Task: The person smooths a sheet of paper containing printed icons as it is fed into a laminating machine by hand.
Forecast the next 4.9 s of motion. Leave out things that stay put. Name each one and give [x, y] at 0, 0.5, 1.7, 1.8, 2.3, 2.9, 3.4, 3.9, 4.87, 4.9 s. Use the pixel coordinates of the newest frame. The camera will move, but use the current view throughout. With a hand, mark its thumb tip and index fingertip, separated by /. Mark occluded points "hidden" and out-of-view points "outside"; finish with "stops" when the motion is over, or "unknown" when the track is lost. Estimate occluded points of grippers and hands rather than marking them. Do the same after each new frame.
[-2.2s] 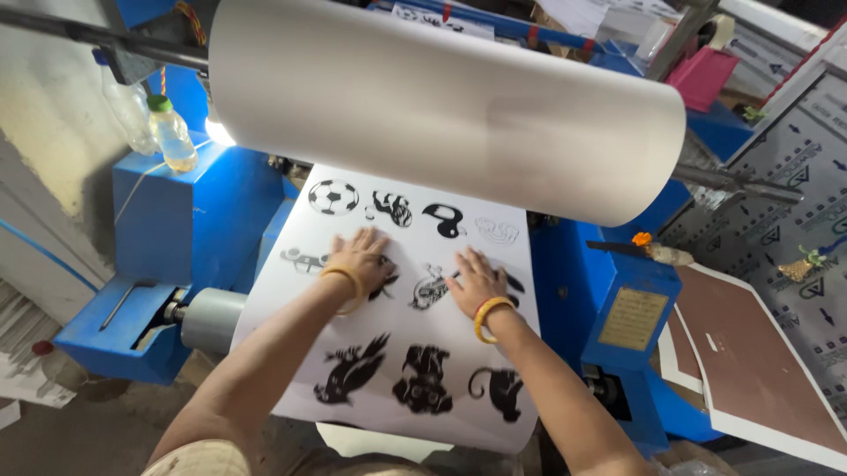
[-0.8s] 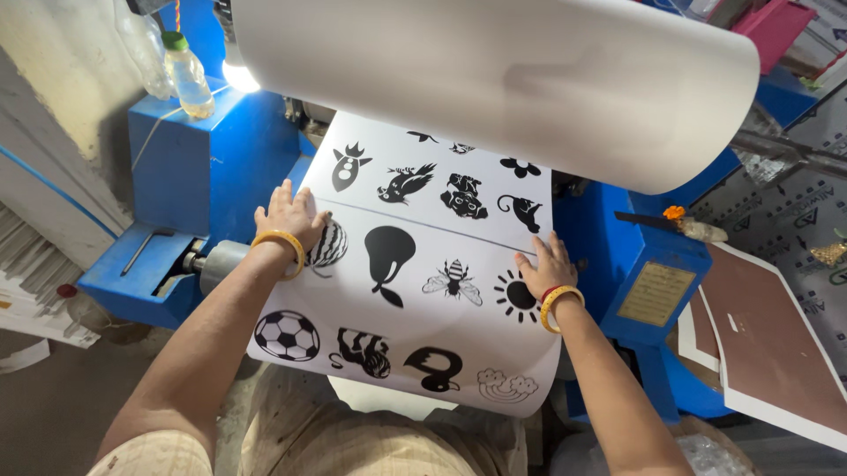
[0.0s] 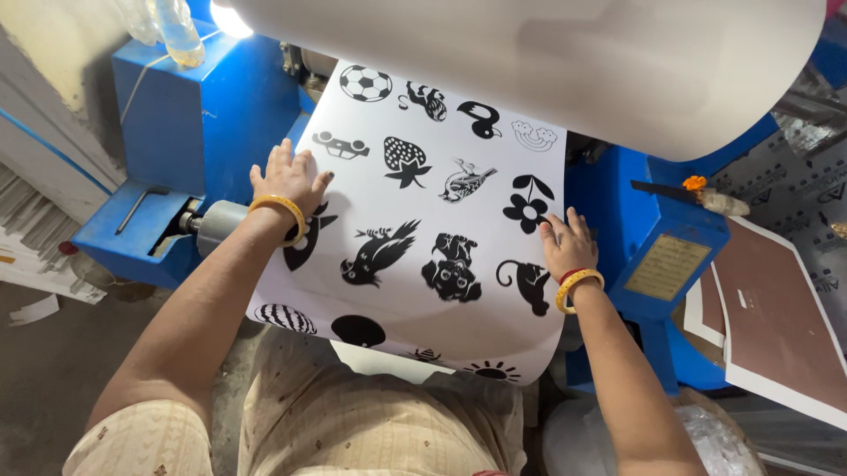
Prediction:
left hand: [338, 168]/[311, 140] [344, 186]/[315, 151] [341, 220]/[317, 187] [343, 216]/[317, 184] [338, 223]/[309, 184] [335, 220]/[302, 180] [321, 215]/[281, 172] [346, 185]/[319, 175] [452, 213]/[446, 173] [450, 211]/[445, 172]
right hand: [536, 213]/[545, 202] [518, 249]/[540, 225] [504, 292]/[525, 260] [505, 288]/[528, 255] [497, 285]/[522, 252] [525, 295]/[555, 259] [527, 291]/[558, 259] [513, 262]/[531, 254] [452, 198]/[457, 172] [453, 198]/[459, 172]

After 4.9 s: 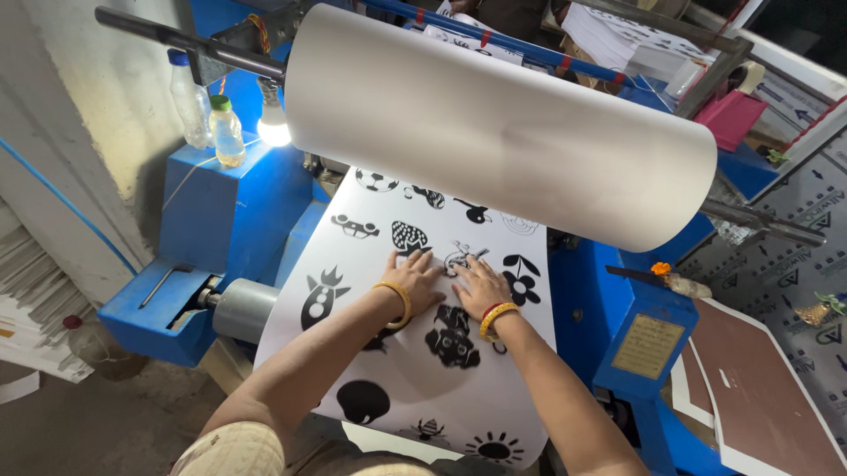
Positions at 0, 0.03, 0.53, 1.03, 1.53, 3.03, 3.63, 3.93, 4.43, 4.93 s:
left hand: [449, 295]/[443, 259] [447, 293]/[443, 259] [375, 241]/[349, 214] [378, 244]/[365, 219] [446, 289]/[448, 255] [402, 251]/[390, 222] [484, 317]/[490, 283] [350, 227]/[325, 200] [294, 349]/[275, 311] [303, 369]/[293, 328]
right hand: [448, 281]/[452, 258] [449, 281]/[455, 258] [504, 280]/[526, 256] [503, 285]/[522, 263] [445, 293]/[456, 257] [479, 290]/[503, 263] [449, 390]/[460, 350] [468, 412]/[480, 372] [368, 374]/[373, 322] [460, 264]/[474, 240]

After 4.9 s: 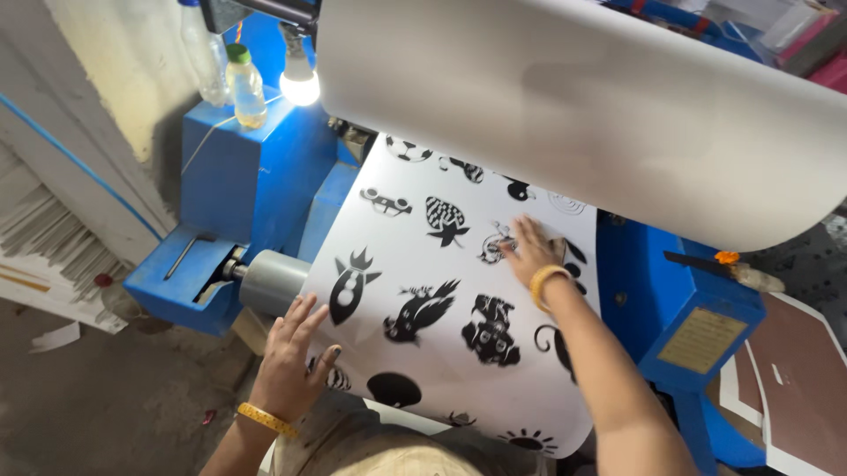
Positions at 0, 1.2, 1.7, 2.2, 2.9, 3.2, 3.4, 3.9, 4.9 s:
left hand: [335, 349]/[324, 307] [398, 199]/[372, 168] [345, 310]/[339, 273] [307, 355]/[279, 313] [359, 345]/[352, 299] [449, 346]/[449, 299] [469, 370]/[479, 325] [358, 280]/[336, 243] [466, 322]/[466, 276]
right hand: [499, 240]/[515, 213] [511, 397]/[543, 361] [405, 336]/[417, 285] [523, 293]/[535, 264] [603, 362]/[633, 343] [605, 372]/[632, 349] [552, 382]/[570, 353] [396, 386]/[401, 324] [516, 369]/[532, 346]

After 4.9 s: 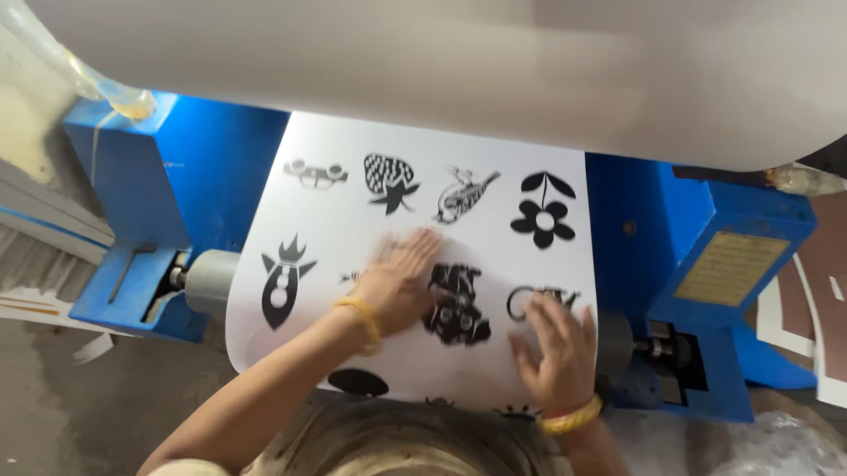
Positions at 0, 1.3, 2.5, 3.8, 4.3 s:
white paper sheet with black printed icons: [423, 262] [430, 243] [423, 255] [445, 202] [433, 249]
left hand: [448, 291]/[442, 236] [300, 333]/[280, 295] [510, 270]/[505, 216] [342, 323]/[313, 281] [483, 306]/[476, 250]
right hand: [513, 335]/[529, 306] [324, 351]/[318, 288] [519, 371]/[547, 326] [521, 211]/[535, 175] [604, 336]/[641, 303]

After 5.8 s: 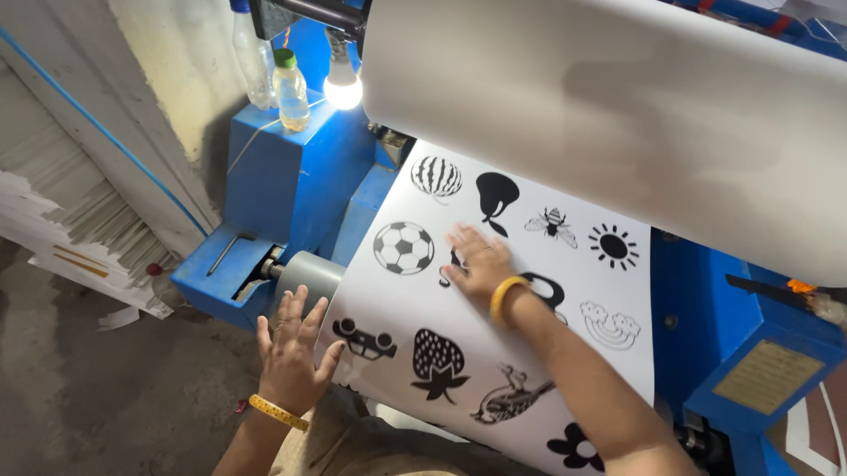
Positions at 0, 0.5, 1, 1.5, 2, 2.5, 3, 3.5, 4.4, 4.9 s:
white paper sheet with black printed icons: [500, 301] [494, 304] [487, 305] [489, 305] [497, 303] [492, 304] [486, 303] [493, 302] [494, 304] [483, 303]
left hand: [340, 346]/[322, 299] [410, 345]/[410, 305] [572, 362]/[577, 319] [375, 257]/[352, 222] [364, 337]/[343, 291] [393, 336]/[378, 293] [612, 385]/[626, 342] [425, 218]/[410, 186] [365, 345]/[353, 300] [502, 371]/[507, 329]
right hand: [446, 268]/[449, 233] [615, 340]/[637, 309] [572, 426]/[600, 389] [548, 405]/[581, 357] [415, 291]/[426, 245] [622, 311]/[668, 285] [585, 450]/[589, 437] [562, 430]/[566, 417] [539, 262]/[548, 235] [595, 403]/[620, 369]

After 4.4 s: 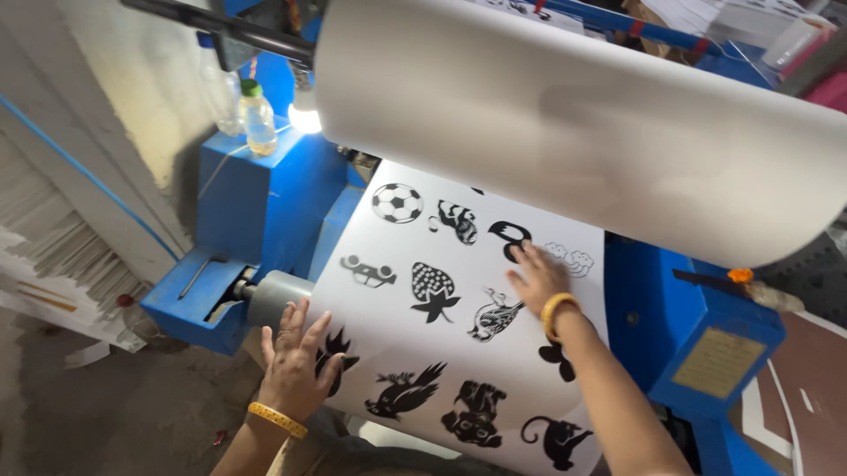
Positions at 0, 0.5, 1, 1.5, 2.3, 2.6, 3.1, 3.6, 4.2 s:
left hand: [339, 358]/[325, 314] [473, 375]/[476, 334] [472, 278]/[466, 247] [327, 313]/[312, 277] [318, 384]/[305, 338] [361, 366]/[356, 318] [553, 418]/[566, 367] [388, 253]/[370, 220] [332, 377]/[321, 326]
right hand: [505, 269]/[512, 243] [565, 401]/[585, 366] [536, 437]/[557, 398] [483, 396]/[501, 347] [522, 276]/[539, 252] [581, 365]/[608, 332] [564, 437]/[603, 401] [547, 431]/[576, 391] [403, 314]/[402, 276]

